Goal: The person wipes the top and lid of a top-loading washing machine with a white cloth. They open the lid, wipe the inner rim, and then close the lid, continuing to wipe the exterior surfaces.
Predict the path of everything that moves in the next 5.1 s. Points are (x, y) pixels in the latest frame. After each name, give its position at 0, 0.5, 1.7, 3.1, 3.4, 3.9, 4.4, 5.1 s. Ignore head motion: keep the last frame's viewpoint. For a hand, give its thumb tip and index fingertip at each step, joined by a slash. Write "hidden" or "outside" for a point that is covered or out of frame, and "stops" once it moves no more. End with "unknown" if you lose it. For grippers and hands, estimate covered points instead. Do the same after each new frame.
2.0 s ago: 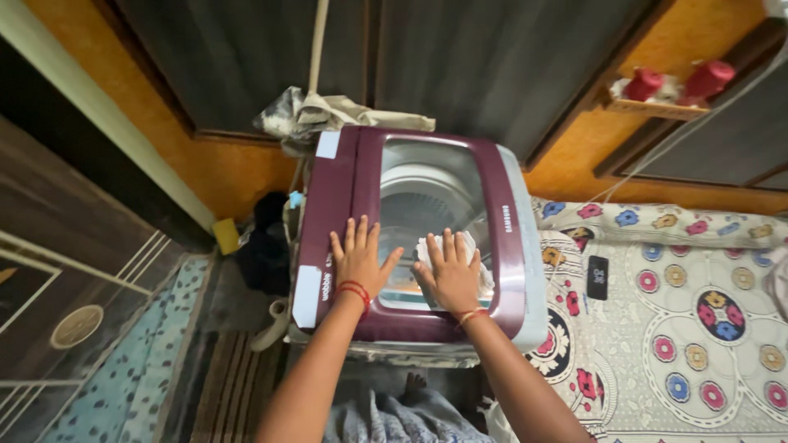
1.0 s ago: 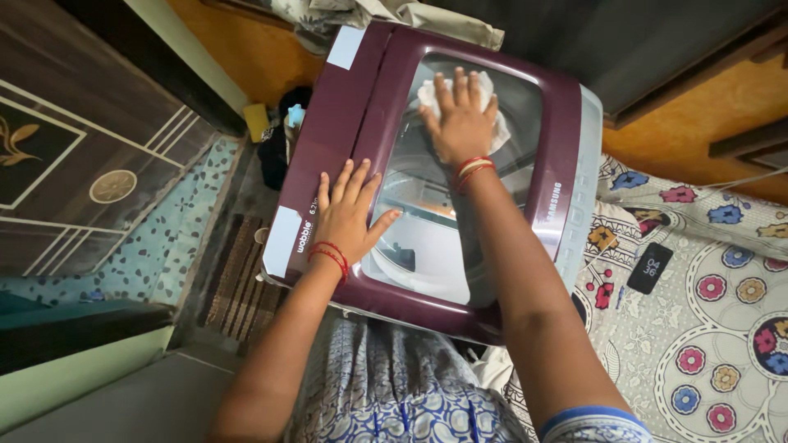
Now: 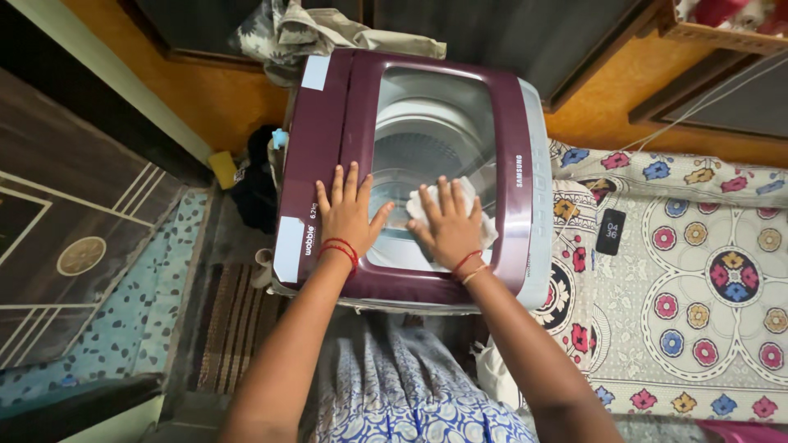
white cloth: (452, 218) (436, 159) (430, 115) (326, 245) (374, 267) (502, 273) (503, 195) (496, 120)
left hand: (391, 205)/(367, 175) (393, 206)/(369, 175) (381, 204)/(360, 173) (297, 234)/(288, 205) (329, 235)/(324, 209) (441, 279)/(430, 232) (491, 302)/(481, 233) (514, 299)/(522, 256)
right hand: (409, 224)/(423, 186) (402, 178)/(402, 144) (397, 129)/(399, 98) (295, 278)/(283, 249) (341, 300)/(323, 276) (470, 284)/(481, 257) (481, 209)/(487, 180) (497, 103)/(498, 96)

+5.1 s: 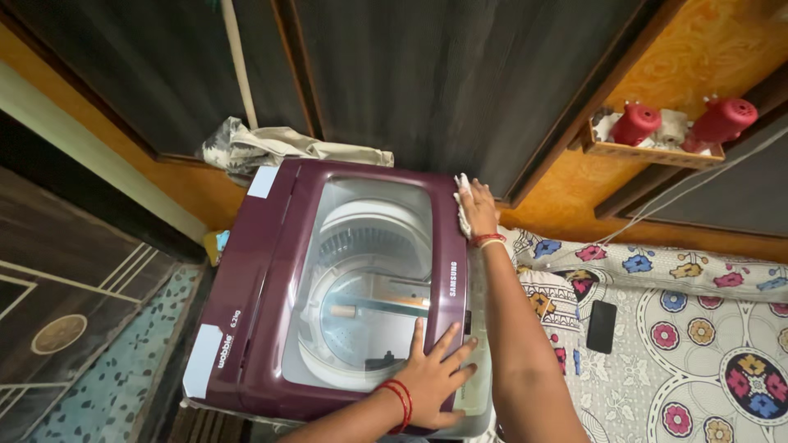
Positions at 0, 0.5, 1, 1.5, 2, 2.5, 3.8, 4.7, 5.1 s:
white cloth: (464, 206) (485, 261) (468, 342) (371, 381) (342, 391) (455, 377) (456, 188) (341, 192) (323, 256)
maroon washing machine lid with glass window: (363, 285) (363, 286) (333, 289) (252, 234) (205, 252) (202, 233) stops
left hand: (460, 419)/(472, 365) (459, 414)/(476, 394) (411, 406)/(424, 390) (212, 413)/(229, 399) (143, 434)/(141, 412) (413, 431)/(424, 387) (374, 327)/(360, 279) (330, 359)/(320, 330) (334, 377)/(306, 334)
right hand: (462, 191)/(466, 182) (473, 261)/(479, 242) (454, 346)/(470, 320) (329, 383)/(342, 361) (316, 415)/(297, 385) (439, 392)/(458, 361) (427, 182)/(433, 165) (322, 182)/(331, 164) (308, 260)/(310, 226)

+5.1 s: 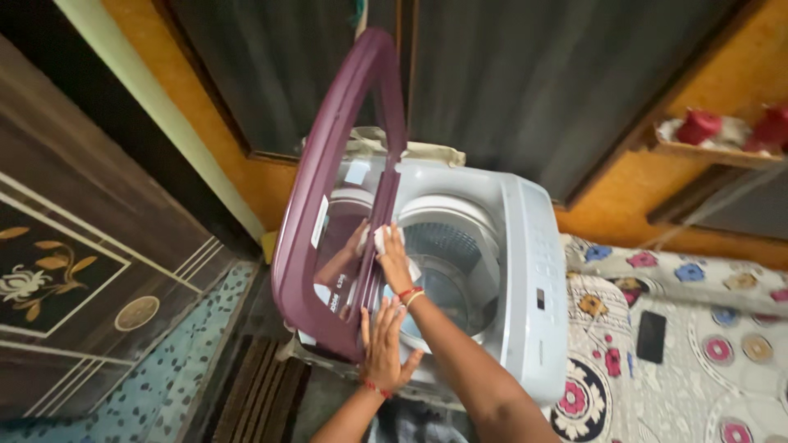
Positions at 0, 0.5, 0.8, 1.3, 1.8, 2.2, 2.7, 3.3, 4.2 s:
white cloth: (392, 252) (409, 328) (450, 360) (501, 360) (507, 300) (500, 226) (511, 190) (534, 255) (443, 356)
left hand: (421, 348)/(399, 306) (413, 383)/(400, 330) (419, 387)/(410, 340) (467, 395)/(471, 358) (510, 387)/(498, 328) (521, 373)/(512, 324) (518, 371)/(510, 323) (516, 385)/(509, 333) (398, 412)/(386, 366)
right hand: (378, 255)/(383, 224) (373, 350)/(373, 312) (417, 388)/(407, 356) (481, 393)/(474, 364) (501, 327)/(496, 300) (500, 248)/(494, 228) (505, 201)/(503, 186) (528, 272)/(534, 251) (419, 368)/(430, 345)

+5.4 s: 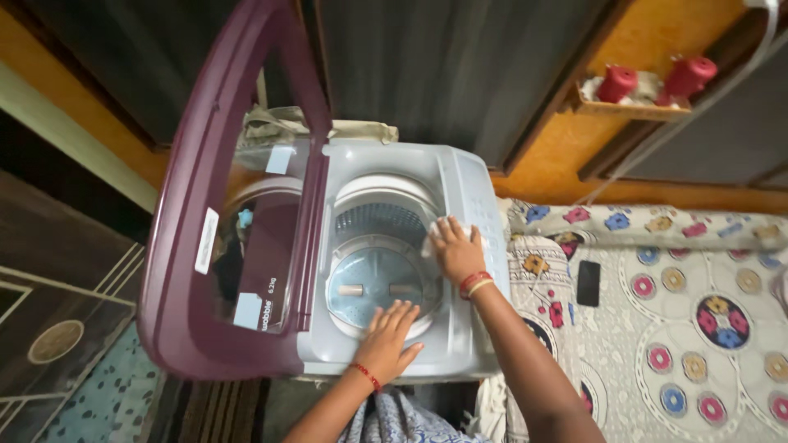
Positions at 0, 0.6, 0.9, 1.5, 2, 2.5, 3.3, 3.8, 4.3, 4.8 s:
white cloth: (438, 237) (409, 160) (342, 152) (312, 308) (447, 349) (463, 344) (458, 368) (370, 312) (335, 204) (462, 202)
maroon washing machine lid with glass window: (246, 203) (246, 203) (246, 203) (246, 203) (259, 212) (335, 237) (380, 249) stops
left hand: (422, 345)/(415, 305) (363, 310)/(349, 285) (372, 308)/(347, 277) (373, 356)/(347, 321) (243, 369)/(184, 317) (367, 367)/(335, 327) (424, 366)/(434, 339) (353, 288)/(355, 277) (300, 150)/(254, 140) (277, 134)/(268, 122)
right hand: (441, 251)/(432, 231) (395, 164)/(400, 140) (338, 168)/(340, 144) (316, 340)/(309, 303) (454, 374)/(433, 348) (478, 328)/(464, 330) (458, 333)/(453, 339) (373, 323)/(376, 300) (327, 219)/(323, 193) (449, 212)/(461, 191)

